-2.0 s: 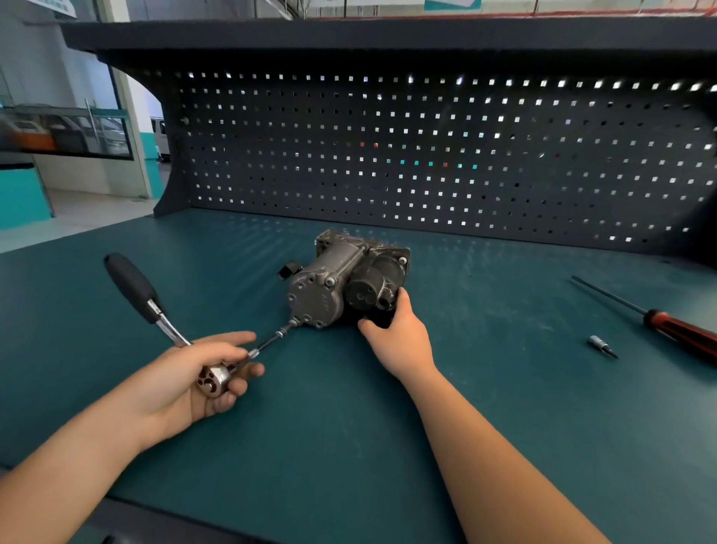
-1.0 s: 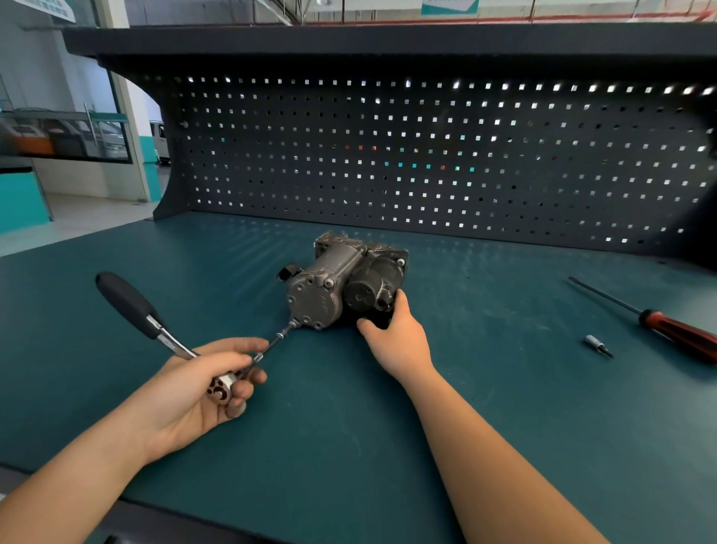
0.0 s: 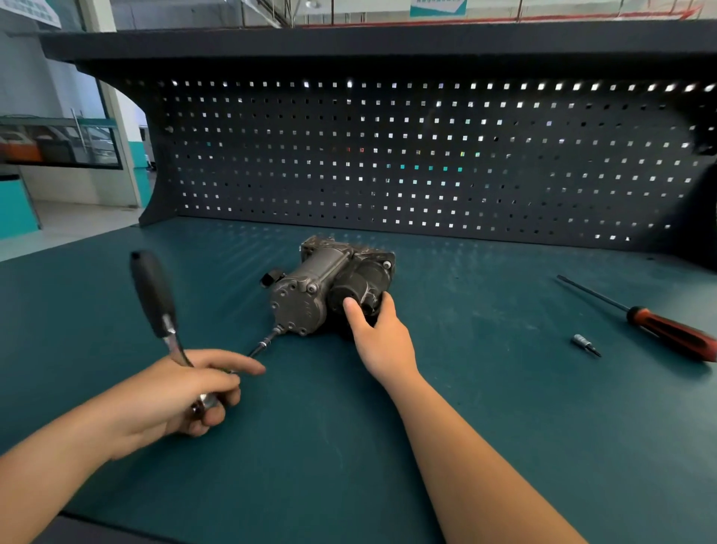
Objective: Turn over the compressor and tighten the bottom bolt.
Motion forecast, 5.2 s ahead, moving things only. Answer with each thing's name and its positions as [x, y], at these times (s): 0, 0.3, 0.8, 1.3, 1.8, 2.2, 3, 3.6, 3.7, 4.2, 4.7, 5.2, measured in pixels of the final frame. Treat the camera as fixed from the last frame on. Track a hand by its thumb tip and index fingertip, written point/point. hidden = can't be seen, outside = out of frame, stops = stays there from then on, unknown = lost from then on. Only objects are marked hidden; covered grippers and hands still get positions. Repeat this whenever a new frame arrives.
gray and black air compressor: [329, 286] [329, 286] [317, 289] [321, 285] [317, 275] [313, 274] [321, 275] [320, 279] [321, 278] [338, 284] [321, 277] [328, 274]
black-handled ratchet wrench with extension: [183, 359] [109, 386] [189, 301] [287, 279] [315, 313] [313, 312] [283, 287] [269, 282] [272, 284] [315, 300] [297, 297] [306, 300]
left hand: [235, 382]/[264, 375] [153, 385]/[195, 344] [256, 292]/[285, 285] [304, 268]/[327, 281] [330, 293]/[324, 304] [333, 288]/[330, 283] [315, 270]/[334, 279] [301, 250]/[323, 269] [306, 252]/[326, 271] [349, 303]/[344, 265] [329, 328]/[343, 281] [324, 322]/[361, 282]
right hand: [347, 296]/[382, 285] [346, 296]/[380, 287] [330, 296]/[351, 309] [364, 296]/[384, 278] [371, 288]/[376, 285] [358, 294]/[357, 269] [356, 303]/[357, 267] [354, 303]/[357, 264] [354, 304]/[357, 264] [353, 309]/[360, 268] [322, 334]/[362, 267] [308, 333]/[331, 267]

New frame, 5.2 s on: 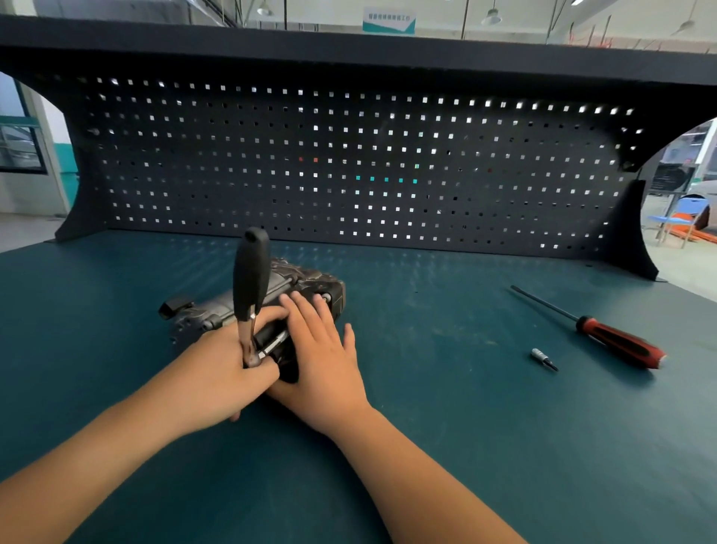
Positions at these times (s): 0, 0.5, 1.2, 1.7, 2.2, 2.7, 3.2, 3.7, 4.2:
gray and black air compressor: [276, 298] [273, 298] [309, 287] [300, 286] [267, 308] stops
black-handled ratchet wrench with extension: [248, 334] [248, 338] [260, 307] [239, 300] [202, 321] [194, 316] [75, 311] [18, 412] [28, 423]
left hand: [271, 358]/[311, 312] [295, 366]/[292, 321] [302, 274]/[272, 329] [294, 262]/[249, 317] [211, 261]/[200, 299] [196, 248]/[197, 289] [67, 227]/[66, 277] [2, 327]/outside [26, 332]/[1, 416]
right hand: [254, 368]/[279, 291] [263, 365]/[281, 299] [247, 370]/[274, 300] [246, 372]/[278, 293] [245, 374]/[283, 288] [243, 375]/[303, 280] [266, 363]/[318, 276] [265, 349]/[276, 288] [265, 343]/[271, 297]

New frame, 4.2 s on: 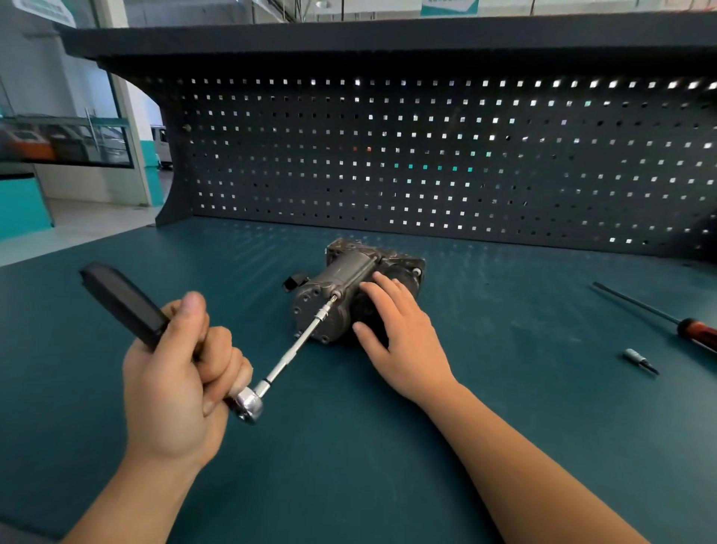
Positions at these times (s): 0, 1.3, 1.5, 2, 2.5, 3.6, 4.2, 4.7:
black-handled ratchet wrench with extension: [199, 365] [198, 337] [196, 318] [189, 329] [265, 319] [276, 330] [194, 360] [203, 317]
left hand: [195, 291]/[183, 356] [186, 271]/[183, 304] [180, 245]/[192, 274] [191, 266]/[188, 295] [325, 300]/[292, 336] [335, 302]/[308, 314] [191, 308]/[180, 331] [219, 250]/[203, 287]
right hand: [354, 321]/[358, 279] [345, 332]/[356, 277] [349, 330]/[358, 278] [344, 325]/[361, 276] [356, 312]/[360, 278] [365, 303]/[366, 272] [363, 308]/[366, 272] [365, 310]/[367, 272]

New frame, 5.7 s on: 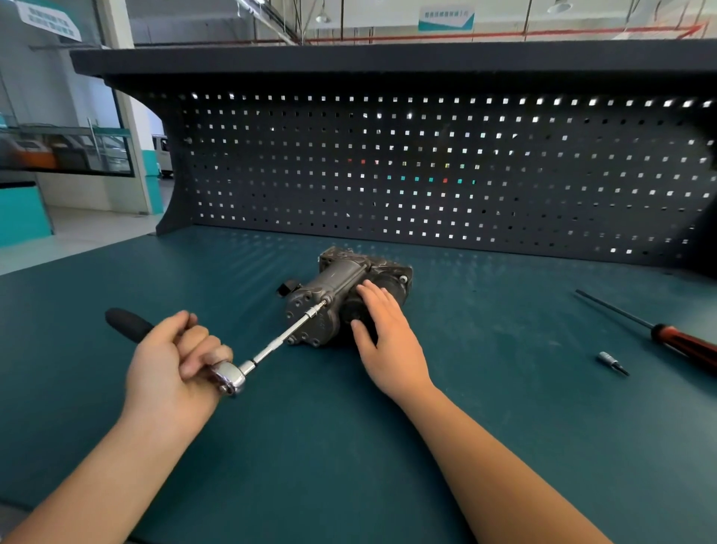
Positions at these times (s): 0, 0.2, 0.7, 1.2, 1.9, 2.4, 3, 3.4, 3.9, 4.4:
black-handled ratchet wrench with extension: [190, 359] [189, 343] [263, 323] [207, 326] [188, 383] [196, 383] [201, 378] [252, 377] [211, 373] [184, 377]
left hand: [192, 313]/[184, 326] [189, 291]/[186, 307] [302, 293]/[296, 306] [248, 275]/[234, 293] [234, 345]/[191, 389] [226, 335]/[186, 380] [235, 330]/[207, 386] [305, 357]/[259, 400] [259, 315]/[223, 370] [202, 323]/[178, 363]
right hand: [353, 317]/[355, 279] [355, 318]/[355, 281] [366, 318]/[360, 282] [369, 321]/[375, 282] stops

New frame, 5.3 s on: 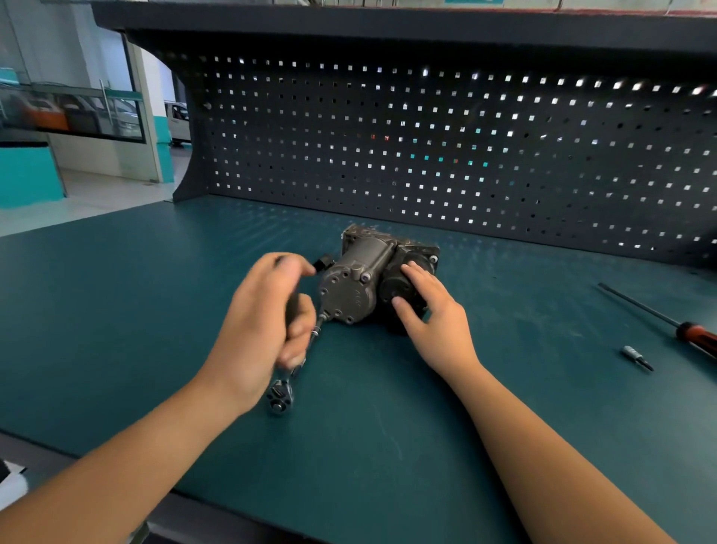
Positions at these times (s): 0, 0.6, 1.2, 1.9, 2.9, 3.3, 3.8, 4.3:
black-handled ratchet wrench with extension: [285, 361] [223, 352] [355, 365] [208, 353] [348, 396] [203, 358] [224, 347] [367, 366]
left hand: [296, 268]/[312, 279] [215, 275]/[197, 297] [378, 368]/[389, 369] [198, 293]/[190, 287] [390, 402]/[391, 401] [195, 304]/[171, 314] [220, 290]/[217, 281] [380, 366]/[379, 365]

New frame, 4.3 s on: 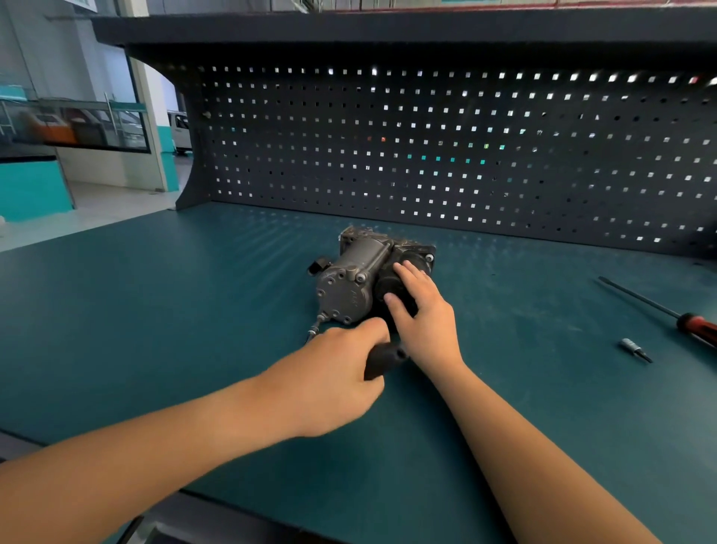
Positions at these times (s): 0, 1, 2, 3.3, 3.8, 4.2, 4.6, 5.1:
gray and black air compressor: [370, 275] [370, 275] [369, 275] [403, 262] [415, 266] [426, 266] stops
black-handled ratchet wrench with extension: [361, 365] [213, 357] [254, 364] [255, 308] [270, 306] [319, 320] [420, 371] [554, 390]
left hand: [374, 364]/[371, 363] [198, 301]/[170, 316] [251, 299]/[239, 304] [247, 232]/[251, 253] [246, 246]/[256, 276] [295, 267]/[300, 296] [413, 319]/[407, 345] [527, 390]/[533, 379]
right hand: [387, 292]/[394, 259] [393, 294]/[395, 262] [388, 291]/[394, 260] [347, 291]/[359, 255] [429, 277]/[420, 270] [435, 301]/[430, 291] [428, 385]/[441, 386] [569, 384]/[557, 377]

